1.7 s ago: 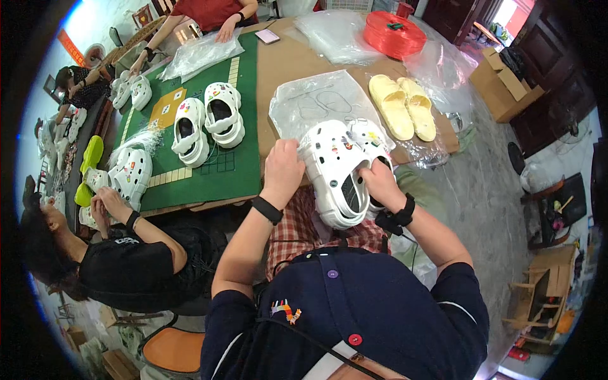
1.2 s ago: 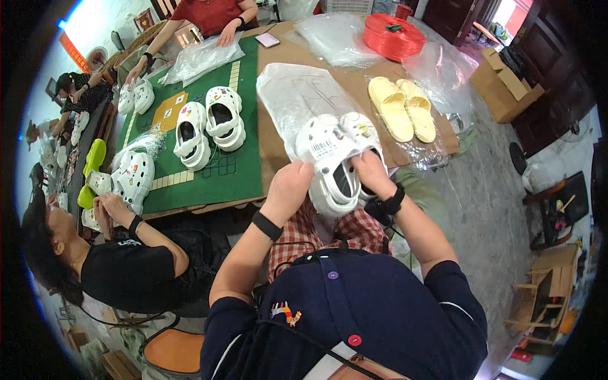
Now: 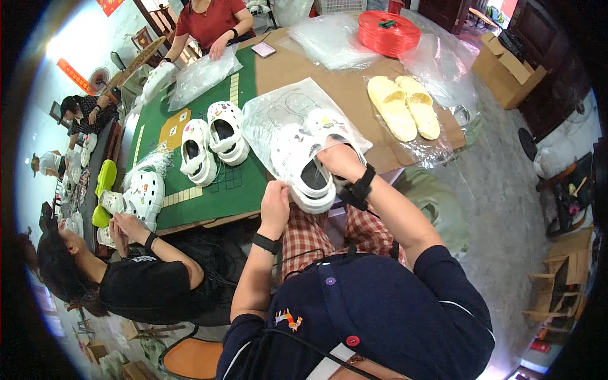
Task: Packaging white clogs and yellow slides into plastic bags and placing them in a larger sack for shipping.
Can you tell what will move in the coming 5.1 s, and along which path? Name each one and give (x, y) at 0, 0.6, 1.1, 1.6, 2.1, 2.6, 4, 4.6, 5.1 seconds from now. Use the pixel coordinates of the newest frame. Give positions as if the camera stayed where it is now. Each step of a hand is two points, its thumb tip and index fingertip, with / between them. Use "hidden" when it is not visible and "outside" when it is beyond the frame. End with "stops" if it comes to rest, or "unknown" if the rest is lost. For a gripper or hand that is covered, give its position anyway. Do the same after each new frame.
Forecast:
pair of white clogs with charms: (317, 157) (333, 156) (327, 152) (329, 152) (334, 157) (333, 156) (328, 97) (307, 57) (323, 120)
translucent plastic bag with barcode label: (302, 131) (325, 127) (316, 128) (319, 134) (327, 130) (330, 133) (327, 74) (307, 57) (332, 140)
left hand: (288, 187)/(286, 186) (298, 194)/(298, 191) (309, 209)/(291, 186) (326, 202)/(297, 179) (315, 201)/(292, 185) (314, 198)/(298, 189) (243, 42)/(234, 48) (225, 52)/(223, 48) (283, 205)/(271, 186)
right hand: (323, 152)/(327, 147) (337, 155)/(345, 152) (362, 174)/(360, 166) (378, 158)/(375, 153) (386, 177)/(387, 168) (380, 182)/(381, 179) (414, 34)/(416, 38) (390, 43)/(393, 44) (379, 186)/(392, 168)

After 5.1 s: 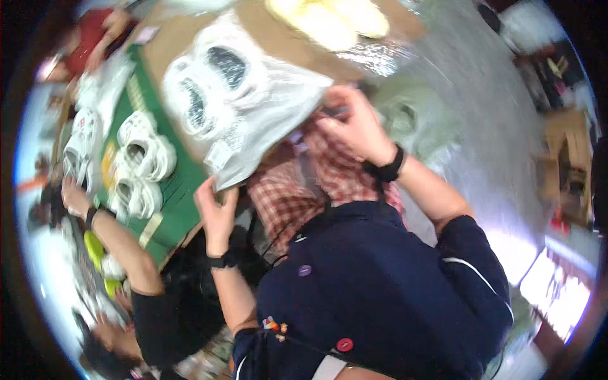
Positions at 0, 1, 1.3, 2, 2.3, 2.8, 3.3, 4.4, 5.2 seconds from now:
green woven sack: (413, 123) (413, 123) (413, 123) (409, 115) (402, 114) (412, 121) (379, 126) (419, 124) (405, 130)
left hand: (232, 189)/(212, 177) (283, 186)/(283, 177) (296, 182)/(294, 171) (415, 164)/(416, 115) (423, 143)/(417, 122) (412, 111)/(413, 102) (365, 120)/(371, 117) (343, 49)/(364, 44) (298, 170)/(308, 130)
right hand: (324, 122)/(331, 92) (320, 122)/(314, 132) (381, 155)/(373, 161) (459, 107)/(441, 97) (416, 115)/(410, 114) (417, 151)/(426, 155) (408, 160)/(417, 158) (508, 137)/(501, 128) (526, 82)/(515, 82)

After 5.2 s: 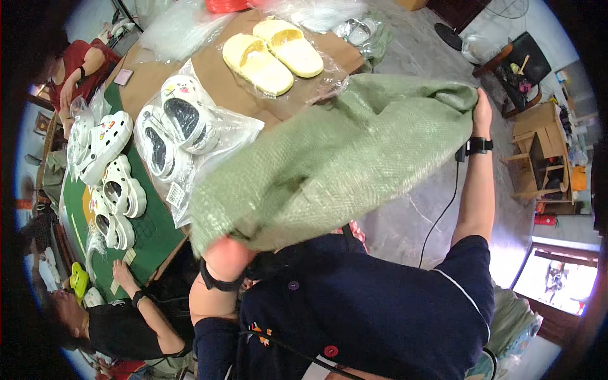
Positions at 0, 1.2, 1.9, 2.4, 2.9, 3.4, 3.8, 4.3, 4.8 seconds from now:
green woven sack: (333, 161) (349, 152) (359, 147) (351, 126) (347, 125) (357, 130) (325, 137) (319, 139) (315, 137)
pair of yellow slides in clear bag: (272, 56) (272, 56) (272, 56) (272, 56) (272, 56) (272, 56) (272, 56) (274, 54) (260, 49)
left hand: (226, 204)/(236, 171) (297, 159)/(295, 157) (322, 180)/(321, 173) (291, 138)/(280, 136) (277, 142)/(264, 138) (281, 134)/(275, 139) (274, 130)/(272, 138) (278, 126)/(276, 136) (273, 120)/(275, 131)
right hand: (477, 90)/(467, 92) (400, 39)/(400, 40) (383, 102)/(380, 94) (376, 45)/(370, 46) (359, 39)/(367, 40) (366, 41)/(372, 39) (289, 35)/(290, 29) (283, 60)/(291, 47) (273, 30)/(280, 29)

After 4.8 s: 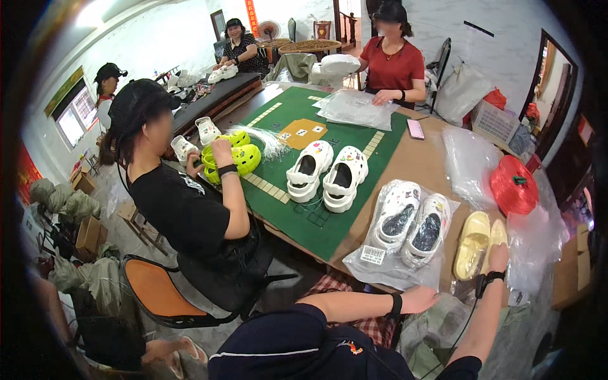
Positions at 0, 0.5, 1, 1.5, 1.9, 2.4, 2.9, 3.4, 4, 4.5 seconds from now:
translucent plastic bag with barcode label: (404, 239) (404, 239) (404, 239) (404, 239) (404, 239) (404, 239) (404, 239) (406, 241) (405, 239) (411, 227)
green woven sack: (439, 334) (436, 337) (439, 328) (445, 331) (460, 346) (442, 318) (470, 331) stops
pair of yellow slides in clear bag: (481, 246) (480, 251) (477, 246) (502, 292) (513, 353) (507, 277) (486, 280) (487, 288) stops
left hand: (440, 297)/(430, 300) (434, 300)/(428, 300) (424, 288)/(421, 283) (430, 288)/(423, 283) (466, 320)/(473, 301) (483, 266)/(479, 261) (456, 291)/(461, 281) (370, 257)/(371, 236) (376, 249)/(371, 243) (391, 238)/(392, 243)
right hand: (498, 246)/(500, 249) (491, 254)/(495, 255) (474, 242)/(476, 243) (523, 270)/(523, 264) (517, 352)/(516, 351) (512, 305)/(513, 308) (488, 290)/(490, 289) (413, 227)/(426, 235) (435, 248)/(445, 257) (431, 243)/(428, 245)

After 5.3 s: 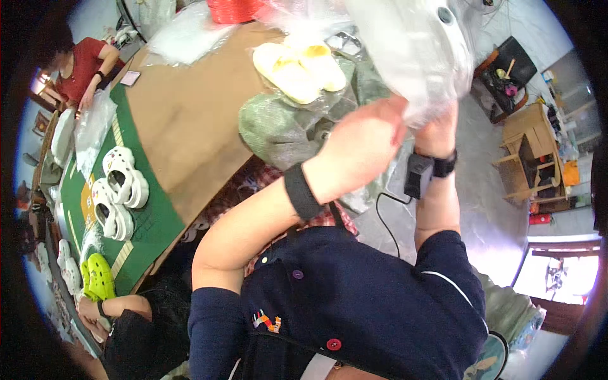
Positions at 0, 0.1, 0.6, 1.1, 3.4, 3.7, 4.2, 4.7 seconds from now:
pair of white clogs with charms: (416, 46) (453, 60) (442, 108) (392, 139) (378, 152) (378, 152) hidden hidden
translucent plastic bag with barcode label: (418, 59) (455, 77) (442, 112) (389, 142) (378, 152) (378, 152) hidden hidden
green woven sack: (309, 133) (309, 133) (320, 143) (319, 148) (360, 136) (318, 140) (299, 145) (249, 151)
left hand: (400, 137)/(400, 111) (418, 167)/(424, 133) (346, 197)/(344, 187) (381, 208)/(388, 202) (389, 206)/(390, 205) (375, 200)/(382, 197) (352, 193)/(360, 164) (117, 187)/(105, 192)
right hand: (425, 89)/(420, 62) (463, 112)/(460, 90) (486, 125)/(487, 109) (408, 122)/(401, 115) (375, 128)/(371, 130) (362, 111)/(357, 130) (385, 107)/(374, 107) (284, 136)/(281, 126)

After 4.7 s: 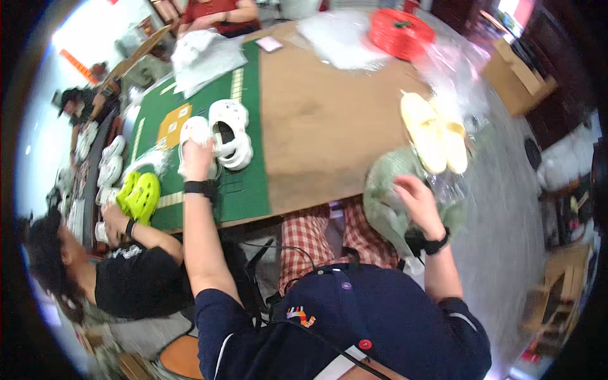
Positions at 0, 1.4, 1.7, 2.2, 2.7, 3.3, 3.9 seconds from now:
pair of white clogs with charms: (215, 140) (302, 134) (307, 125) (303, 117) (307, 119) (303, 107) (306, 113)
left hand: (210, 141)/(195, 137) (313, 180)/(285, 147) (331, 176)/(303, 147) (329, 145)/(299, 120) (331, 142)/(305, 120) (319, 151)/(301, 131) (326, 154)/(302, 129)
right hand: (398, 190)/(398, 180) (339, 166)/(343, 148) (353, 154)/(348, 144) (343, 165)/(349, 131) (342, 165)/(347, 130) (345, 169)/(344, 139) (345, 165)/(342, 137)

